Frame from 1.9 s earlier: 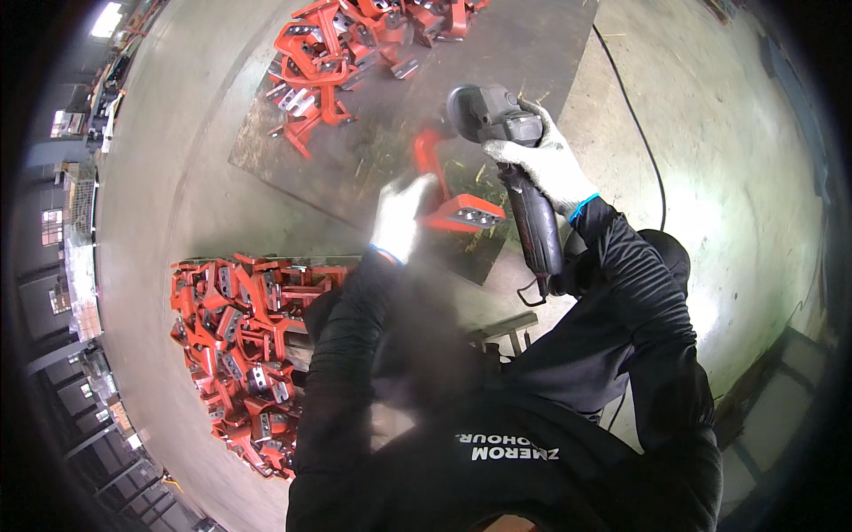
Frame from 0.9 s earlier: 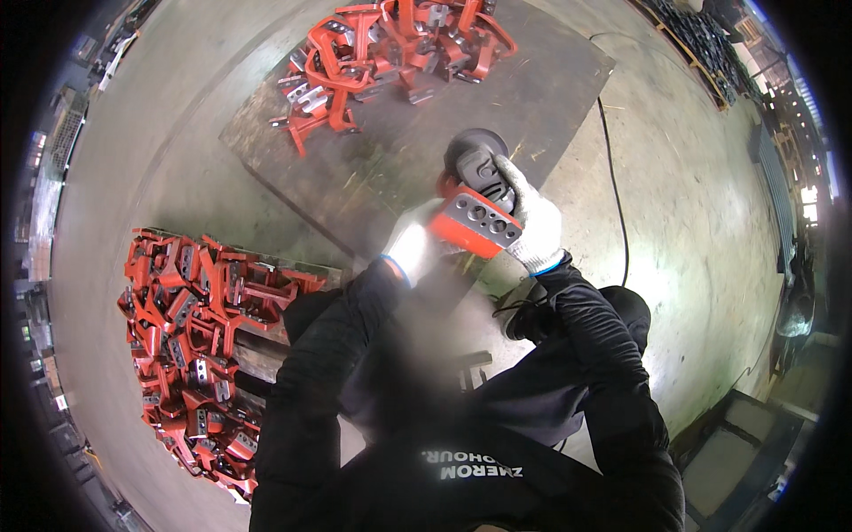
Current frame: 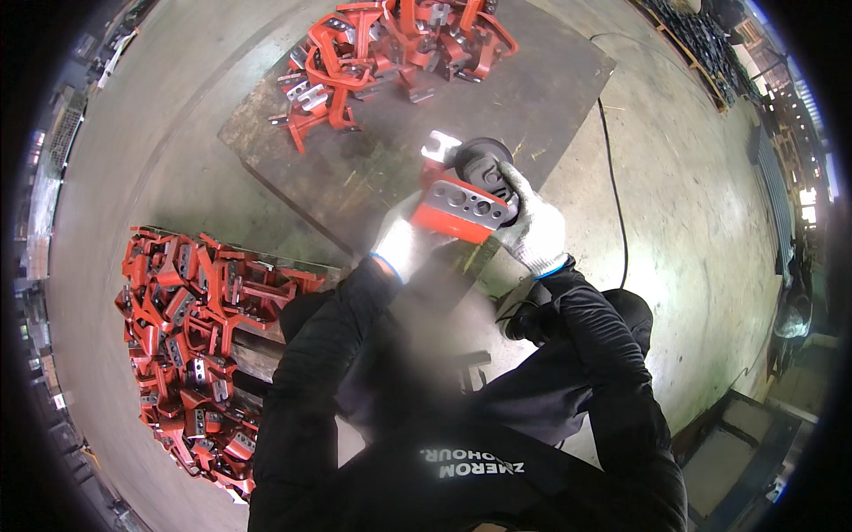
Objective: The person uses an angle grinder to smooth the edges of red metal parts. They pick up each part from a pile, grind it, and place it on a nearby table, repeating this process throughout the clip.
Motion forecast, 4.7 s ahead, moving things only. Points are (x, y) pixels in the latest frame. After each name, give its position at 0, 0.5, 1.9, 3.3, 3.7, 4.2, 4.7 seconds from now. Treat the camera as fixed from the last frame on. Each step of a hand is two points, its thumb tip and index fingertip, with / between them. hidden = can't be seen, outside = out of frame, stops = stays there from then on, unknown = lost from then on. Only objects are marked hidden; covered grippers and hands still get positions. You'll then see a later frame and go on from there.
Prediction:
black angle grinder: (493, 180) (512, 197) (501, 243) (494, 231) (499, 224) (504, 218) (522, 229)
red metal bracket: (453, 197) (434, 187) (398, 182) (399, 172) (390, 164) (395, 182) (415, 189)
left hand: (423, 193)/(443, 191) (404, 186)/(421, 178) (369, 175)/(385, 173) (374, 171)/(389, 169) (365, 162)/(381, 166) (371, 172)/(389, 175) (412, 195)/(398, 181)
right hand: (485, 217)/(503, 164) (499, 217)/(523, 164) (484, 232)/(500, 184) (468, 239)/(493, 183) (475, 242)/(500, 182) (479, 232)/(504, 174) (497, 221)/(525, 181)

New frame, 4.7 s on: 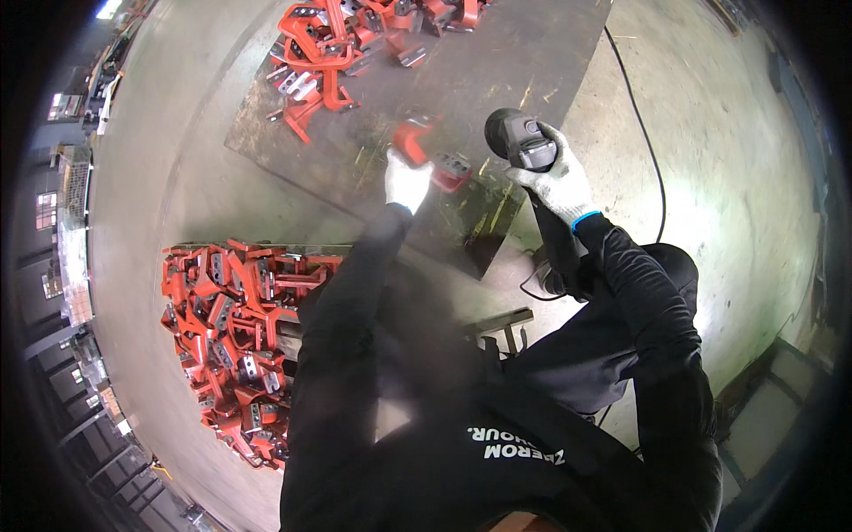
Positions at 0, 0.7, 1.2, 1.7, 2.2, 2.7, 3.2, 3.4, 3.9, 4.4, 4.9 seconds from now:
black angle grinder: (539, 180) (473, 174) (484, 189) (503, 235) (484, 211) (488, 198) (485, 203) (483, 214) (494, 194) (483, 189) (490, 171)
red metal bracket: (426, 154) (429, 172) (430, 169) (445, 167) (446, 158) stops
left hand: (424, 161)/(407, 150) (415, 180)/(404, 159) (416, 178)/(404, 159) (423, 173)/(411, 153) stops
right hand: (510, 175)/(535, 127) (443, 153)/(444, 132) (457, 165)/(468, 139) (479, 214)/(502, 191) (475, 217)/(478, 178) (459, 183)/(474, 142) (457, 206)/(463, 166) (469, 224)/(477, 180) (477, 204)/(486, 160) (467, 188)/(471, 146) (468, 169)/(471, 129)

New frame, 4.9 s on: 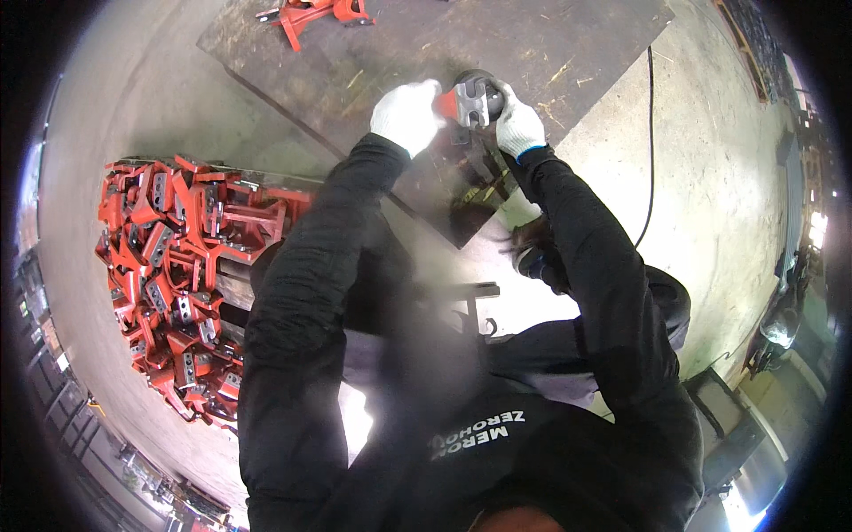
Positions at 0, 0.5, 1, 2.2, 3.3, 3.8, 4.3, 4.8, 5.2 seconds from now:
black angle grinder: (502, 136) (497, 137) (502, 155) (703, 189) (607, 146) (609, 154) (618, 153) (627, 161) (601, 165)
red metal bracket: (457, 105) (457, 108) (459, 112) outside stops
red metal bracket: hidden hidden hidden hidden (221, 320) (194, 330) (254, 321) (259, 299) (237, 312)
left hand: (440, 120)/(434, 91) (440, 120)/(434, 92) (443, 126)/(434, 94) (590, 9)/outside (230, 308)/(230, 330) (186, 321)/(186, 327) (249, 315)/(227, 314) (268, 307)/(260, 318) (238, 288)/(227, 295)
right hand: (478, 127)/(495, 86) (488, 118)/(484, 87) (488, 157)/(499, 114) (735, 161)/(726, 157) (611, 88)/(608, 89) (616, 103)/(613, 112) (626, 106)/(620, 104) (632, 114)/(623, 107) (617, 124)/(619, 110)

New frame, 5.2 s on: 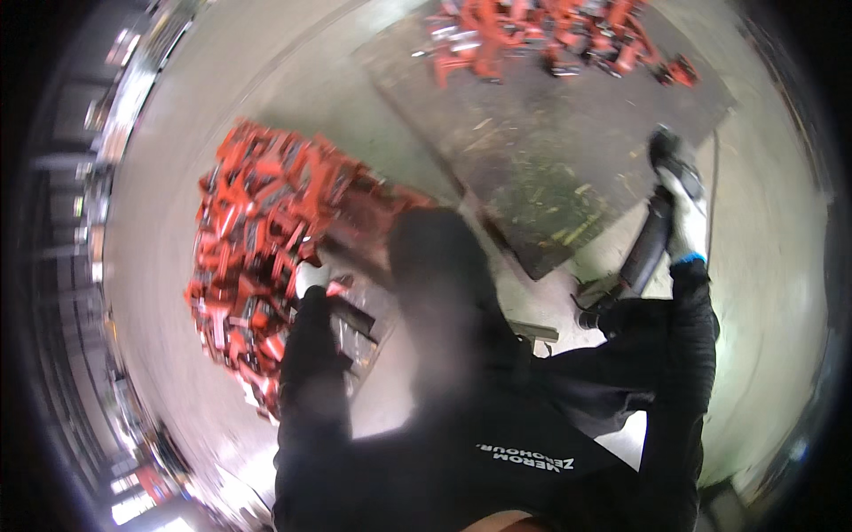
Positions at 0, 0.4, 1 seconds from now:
black angle grinder: (662, 213) (645, 208) (641, 216)
red metal bracket: (324, 275) (379, 136) (557, 137)
left hand: (335, 255)/(320, 259) (386, 148)/(366, 121) (534, 147)/(542, 125)
right hand: (674, 179)/(679, 172) (640, 171)/(665, 157) (644, 174)/(646, 161)

